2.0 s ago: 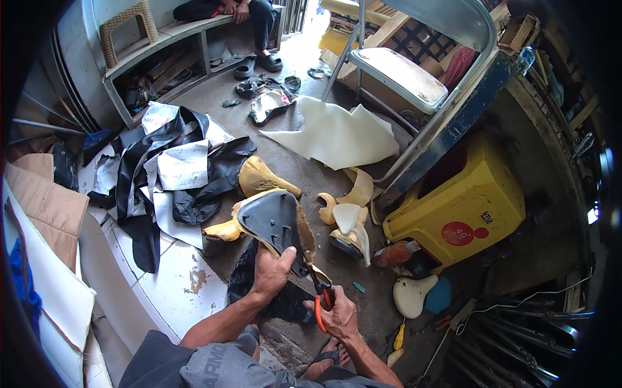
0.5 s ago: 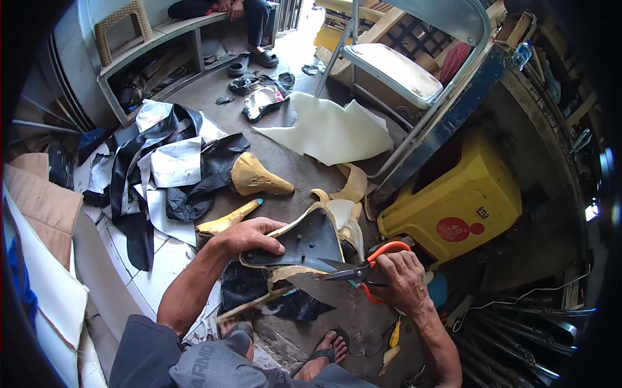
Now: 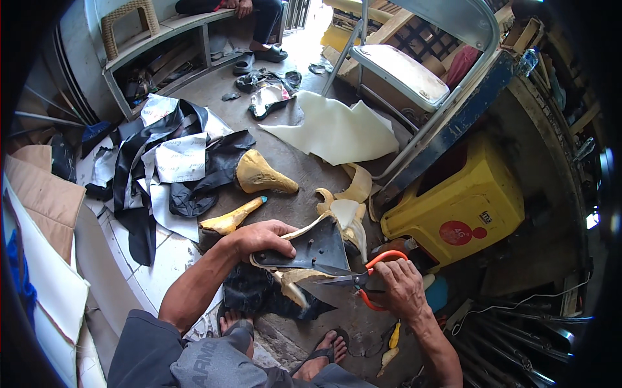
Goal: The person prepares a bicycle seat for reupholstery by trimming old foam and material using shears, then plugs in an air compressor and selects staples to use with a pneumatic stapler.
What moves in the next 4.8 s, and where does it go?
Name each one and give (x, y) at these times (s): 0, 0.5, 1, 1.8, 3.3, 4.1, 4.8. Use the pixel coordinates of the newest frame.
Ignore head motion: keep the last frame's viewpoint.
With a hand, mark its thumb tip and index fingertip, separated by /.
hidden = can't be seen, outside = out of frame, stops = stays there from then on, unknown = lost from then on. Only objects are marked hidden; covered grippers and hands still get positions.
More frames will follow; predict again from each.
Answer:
foam-padded bicycle seat with black base: (313, 249) (317, 255) (315, 258) (291, 219) (303, 262) (309, 284) (305, 291)
orange-handled shears: (362, 279) (359, 283) (356, 287) (362, 277) (357, 289) (353, 291) (347, 290)
long foam offcut strip: (294, 288) (300, 291) (266, 292) (315, 303) hidden hidden hidden
left hand: (293, 255)/(308, 244) (299, 260)/(314, 255) (297, 260)/(310, 254) (297, 245)/(295, 226) (292, 275)/(298, 267) (294, 289)/(297, 283) (290, 292)/(296, 285)
right hand: (363, 292)/(376, 267) (362, 294)/(372, 271) (361, 296)/(369, 277) (346, 284)/(364, 275) (345, 305)/(362, 283) (341, 307)/(357, 283) (335, 310)/(350, 277)

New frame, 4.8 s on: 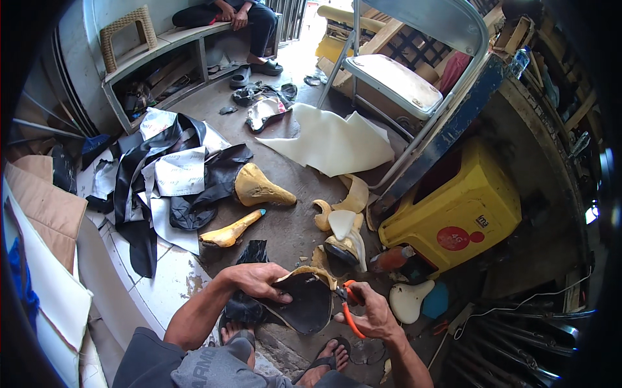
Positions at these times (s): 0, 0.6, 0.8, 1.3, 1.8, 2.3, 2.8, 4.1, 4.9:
foam-padded bicycle seat with black base: (304, 301) (295, 309) (298, 312) (290, 313) (300, 257) (305, 269) (303, 278) (284, 238) (312, 296)
orange-handled shears: (346, 299) (353, 301) (351, 301) (359, 299) (349, 291) (357, 291) (352, 288) (332, 293) (370, 276)
left hand: (289, 302)/(296, 295) (281, 308)/(287, 301) (284, 311)/(291, 304) (279, 309)/(289, 302) (294, 272)/(298, 264) (292, 279)/(298, 270) (293, 290)/(299, 278) (298, 257)/(298, 238) (316, 296)/(326, 263)
right hand: (335, 319)/(348, 286) (349, 319)/(359, 295) (346, 320)/(357, 292) (363, 317)/(375, 294) (336, 304)/(358, 284) (343, 305)/(361, 285) (340, 302)/(359, 282) (318, 297)/(337, 288) (348, 285)/(349, 269)

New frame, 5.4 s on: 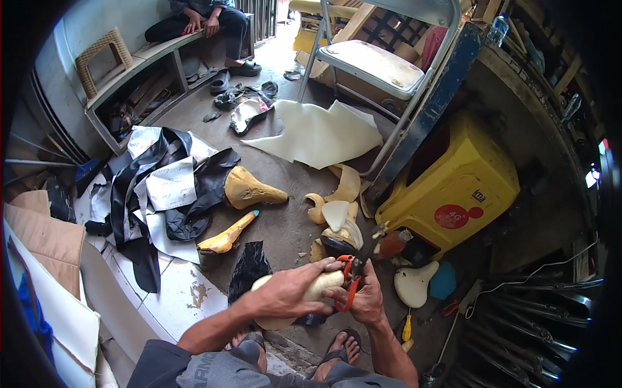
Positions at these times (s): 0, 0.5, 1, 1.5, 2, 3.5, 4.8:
foam-padded bicycle seat with black base: (303, 288) (294, 286) (324, 276) (330, 281) (338, 288) (299, 276) (312, 269)
orange-handled shears: (350, 276) (339, 290) (362, 311) stops
left hand: (324, 300)/(330, 261) (306, 263)/(290, 250) (297, 255)/(301, 250) (313, 286)/(303, 246) (321, 310)/(309, 279) (276, 255)/(319, 270) (319, 290)/(296, 258)
right hand: (330, 292)/(344, 264) (336, 291)/(348, 285) (355, 273)/(342, 274) (355, 265)/(353, 257) (356, 262)/(356, 255) (333, 278)/(333, 263) (316, 291)/(323, 269)

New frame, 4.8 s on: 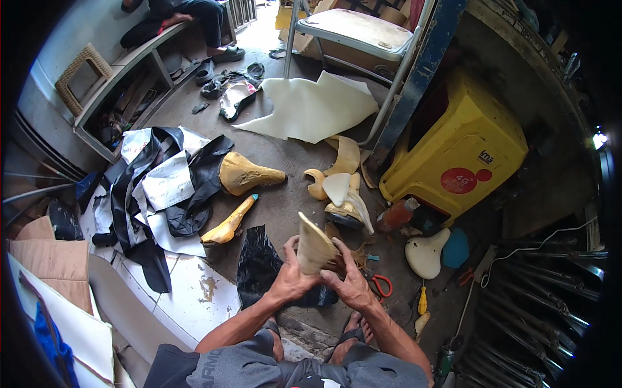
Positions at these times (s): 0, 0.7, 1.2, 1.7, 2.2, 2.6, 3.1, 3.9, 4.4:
foam-padded bicycle seat with black base: (316, 248) (366, 269) (407, 282) (404, 282) (404, 282) (404, 282) (404, 282) hidden hidden
black vinyl cover piece: (262, 270) (262, 270) (285, 275) (285, 244) (308, 244) (308, 244) hidden hidden hidden
left hand: (326, 270)/(299, 238) (263, 254)/(248, 235) (258, 241)/(251, 234) (245, 225)/(245, 221) (309, 256)/(304, 246) (381, 352)/(383, 357) (370, 344)/(368, 343) (471, 299)/(469, 282) (517, 340)/(513, 323)
right hand: (322, 272)/(329, 246) (380, 266)/(386, 254) (423, 282)/(428, 278) (405, 329)/(410, 324) (446, 385)/(451, 382) outside outside outside outside

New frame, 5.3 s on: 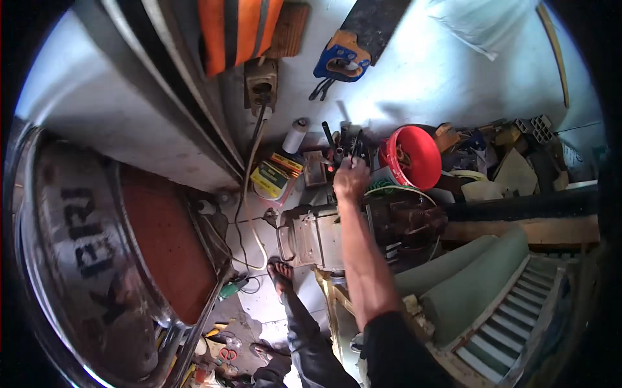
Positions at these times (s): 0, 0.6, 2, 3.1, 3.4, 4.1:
cream power cord with white plug: (394, 189) (357, 218) (210, 169) (298, 184) (306, 169) (297, 152)
left hand: (247, 387)/(248, 382) (228, 385)/(232, 386) (248, 268)/(234, 248) (258, 342)/(256, 340) (244, 349)/(244, 350) (247, 346)/(249, 347)
right hand: (351, 164)/(359, 164) (368, 220)/(364, 240) (250, 234)/(223, 249) (268, 117)/(259, 126) (268, 111)/(254, 128) (337, 109)/(329, 126)

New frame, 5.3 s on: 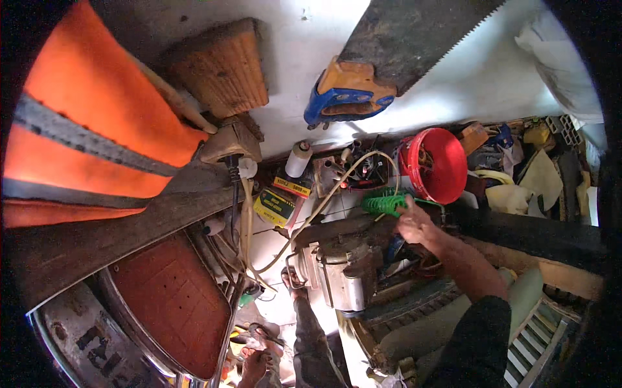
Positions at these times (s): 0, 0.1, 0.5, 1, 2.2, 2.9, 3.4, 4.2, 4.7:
blue pneumatic stapler: (394, 249) (395, 244) (404, 206) (289, 356) (266, 384) outside outside (231, 374) (217, 365)
green coiled air hose: (386, 204) (389, 198) (410, 171) (339, 268) (286, 241) (279, 348) (284, 363) (251, 375) (250, 353)
left hand: (264, 356)/(269, 357) (265, 358)/(269, 357) (275, 354)/(277, 352) outside/(221, 383) outside outside outside outside (247, 374)/(244, 371)
right hand: (399, 234)/(400, 232) (404, 229)/(407, 227) (450, 192)/(450, 186) (351, 356)/(344, 345) (255, 269)/(265, 257) (277, 354)/(276, 338) (272, 364)/(268, 352) (239, 372)/(241, 367) (221, 350)/(222, 349)

